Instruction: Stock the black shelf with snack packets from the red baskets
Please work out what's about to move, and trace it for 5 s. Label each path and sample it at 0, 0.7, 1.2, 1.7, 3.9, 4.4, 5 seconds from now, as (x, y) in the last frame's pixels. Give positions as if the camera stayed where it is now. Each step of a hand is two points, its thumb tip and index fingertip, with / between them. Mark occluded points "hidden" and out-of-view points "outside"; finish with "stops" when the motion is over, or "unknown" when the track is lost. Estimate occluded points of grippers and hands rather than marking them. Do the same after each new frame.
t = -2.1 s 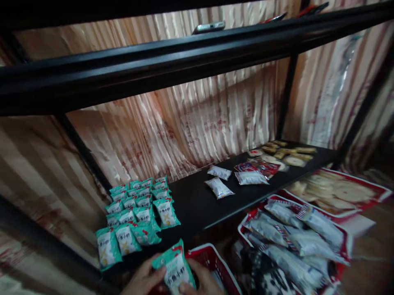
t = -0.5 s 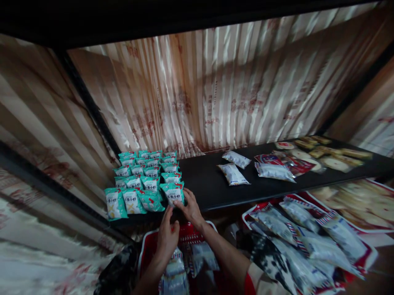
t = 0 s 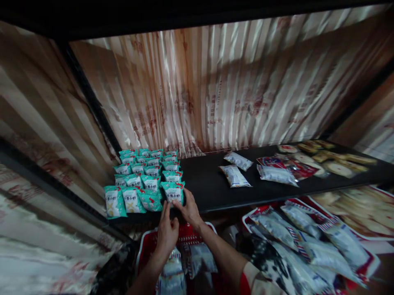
teal snack packet: (174, 193) (172, 195) (173, 194) (170, 191) stops
right hand: (175, 201)/(180, 189) (175, 201)/(178, 190) (178, 203)/(178, 191) (182, 196)/(182, 188) unknown

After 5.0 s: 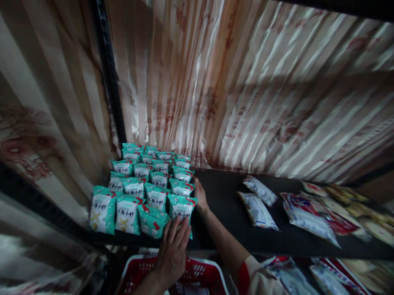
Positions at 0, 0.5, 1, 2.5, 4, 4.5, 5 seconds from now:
teal snack packet: (182, 212) (182, 219) (183, 215) (175, 230) (176, 223) stops
teal snack packet with red logo: (153, 222) (153, 222) (153, 222) (154, 217) (157, 214) (156, 214) (155, 218)
left hand: (183, 243)/(192, 227) (172, 271)/(184, 250) (146, 261)/(148, 243) (155, 250)/(159, 230) (157, 241)/(162, 224) (159, 241)/(161, 224) (160, 245)/(163, 229)
right hand: (196, 179)/(190, 177) (210, 242)/(209, 228) (158, 225)/(157, 207) (161, 202)/(161, 193) (165, 170)/(164, 172) (164, 168)/(164, 171) (186, 194)/(184, 187)

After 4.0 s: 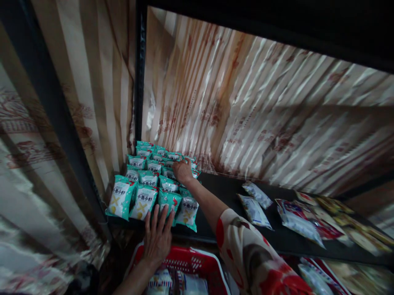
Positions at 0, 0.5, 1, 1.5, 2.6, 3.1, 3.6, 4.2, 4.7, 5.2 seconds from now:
left hand: (169, 227)/(174, 212) (170, 227)/(173, 212) (171, 230)/(175, 215) (171, 258)/(178, 236) (155, 236)/(154, 217) (163, 244)/(169, 224) (149, 234)/(148, 215) (136, 218)/(132, 202) (140, 212)/(137, 198) (141, 212)/(138, 198)
right hand: (176, 167)/(174, 169) (175, 166)/(174, 168) (198, 186)/(195, 181) (192, 253)/(187, 239) (169, 242)/(165, 226) (185, 242)/(184, 225) (184, 245)/(184, 227) (161, 238)/(154, 223) (156, 223)/(154, 207) (157, 220)/(154, 205)

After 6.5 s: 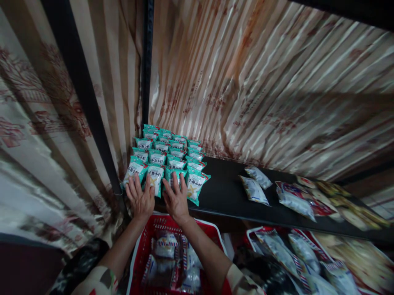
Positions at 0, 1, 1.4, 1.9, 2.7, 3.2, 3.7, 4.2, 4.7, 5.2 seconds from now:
left hand: (152, 187)/(148, 176) (157, 199)/(153, 186) (156, 194)/(152, 181) (159, 191)/(150, 178) (158, 191)/(152, 179) (160, 201)/(156, 187) (175, 219)/(179, 206) (180, 221)/(186, 211) (196, 250)/(201, 248) (189, 259)/(191, 253)
right hand: (167, 193)/(163, 181) (168, 194)/(171, 178) (168, 193)/(170, 177) unknown

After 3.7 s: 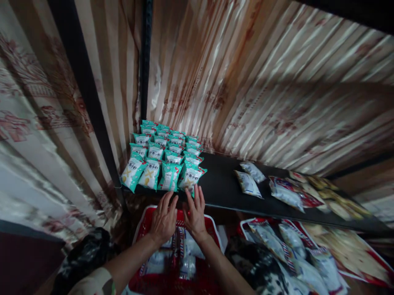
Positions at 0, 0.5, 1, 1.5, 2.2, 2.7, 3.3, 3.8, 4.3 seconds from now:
cream and red snack packet: hidden hidden (198, 246) (192, 248) (189, 252) (202, 243) (223, 229) (226, 203) (229, 184)
left hand: (173, 210)/(177, 197) (178, 212)/(184, 202) (193, 238)/(198, 236) (186, 247)/(187, 241) (183, 249)/(184, 240) unknown
right hand: (187, 204)/(186, 189) (190, 205)/(190, 190) (200, 240)/(196, 225) (199, 254)/(196, 238) (196, 248)/(192, 229) unknown

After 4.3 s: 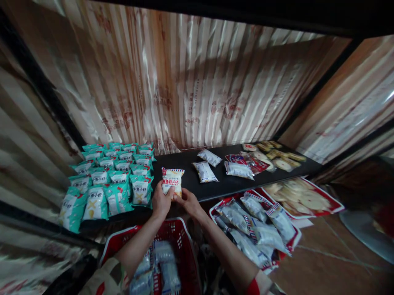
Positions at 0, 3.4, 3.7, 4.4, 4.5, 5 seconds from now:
cream and red snack packet: (172, 183) (163, 154) stops
cream and red snack packet: (170, 276) (165, 263) (164, 261) (162, 259) (162, 256) (161, 240)
left hand: (171, 187)/(163, 180) (149, 259)/(155, 253) unknown
right hand: (174, 195)/(173, 190) (170, 223)/(164, 225) (167, 255)/(164, 246) (164, 262)/(160, 245) (164, 262)/(159, 245) (162, 251)/(160, 237)

